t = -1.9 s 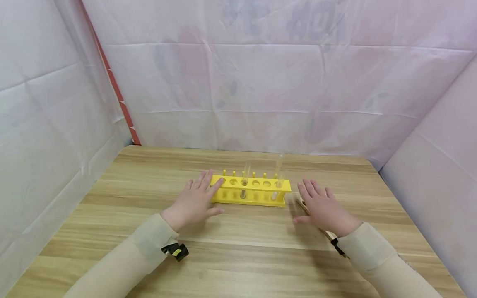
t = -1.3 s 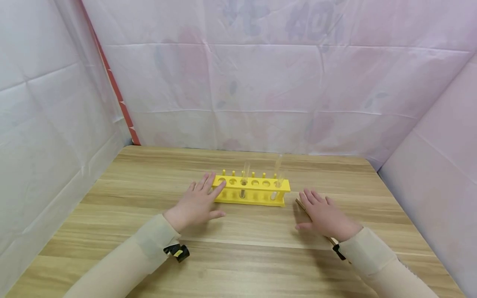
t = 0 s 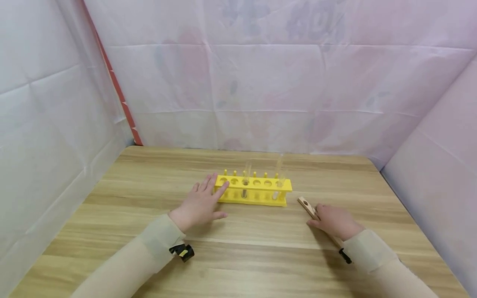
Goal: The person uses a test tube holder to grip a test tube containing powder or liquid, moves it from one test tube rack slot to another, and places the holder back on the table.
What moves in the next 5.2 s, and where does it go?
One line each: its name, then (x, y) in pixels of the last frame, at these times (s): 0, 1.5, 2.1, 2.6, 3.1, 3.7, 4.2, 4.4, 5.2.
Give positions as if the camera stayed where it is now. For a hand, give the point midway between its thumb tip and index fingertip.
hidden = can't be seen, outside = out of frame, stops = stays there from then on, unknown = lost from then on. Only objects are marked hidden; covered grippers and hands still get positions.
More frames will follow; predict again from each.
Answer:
wooden test tube holder: (309, 209) (309, 209) (309, 208) (309, 208) (308, 208) (308, 209) (309, 202) stops
right hand: (324, 226) (326, 225) (326, 225) (328, 223) (328, 222) (329, 223) (328, 216) (327, 214) (329, 209)

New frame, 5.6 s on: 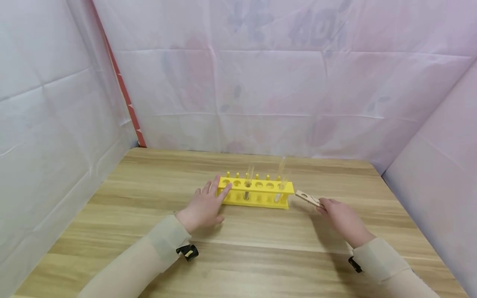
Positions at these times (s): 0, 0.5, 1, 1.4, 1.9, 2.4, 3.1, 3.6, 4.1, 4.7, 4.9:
wooden test tube holder: (310, 199) (313, 193) (314, 190) (312, 190) (312, 187) (312, 185) (310, 183) (309, 181) (309, 178) stops
right hand: (330, 213) (331, 207) (332, 207) (333, 206) (331, 204) (332, 203) (332, 201) (330, 199) (328, 195) stops

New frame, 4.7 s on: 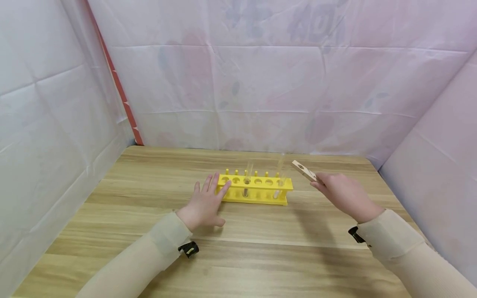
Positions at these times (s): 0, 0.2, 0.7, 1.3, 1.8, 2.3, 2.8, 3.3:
wooden test tube holder: (307, 172) (306, 171) (304, 170) (300, 168) (297, 168) (293, 168) (290, 168) (288, 168)
right hand: (327, 189) (327, 188) (324, 187) (320, 186) (317, 185) (314, 185) unknown

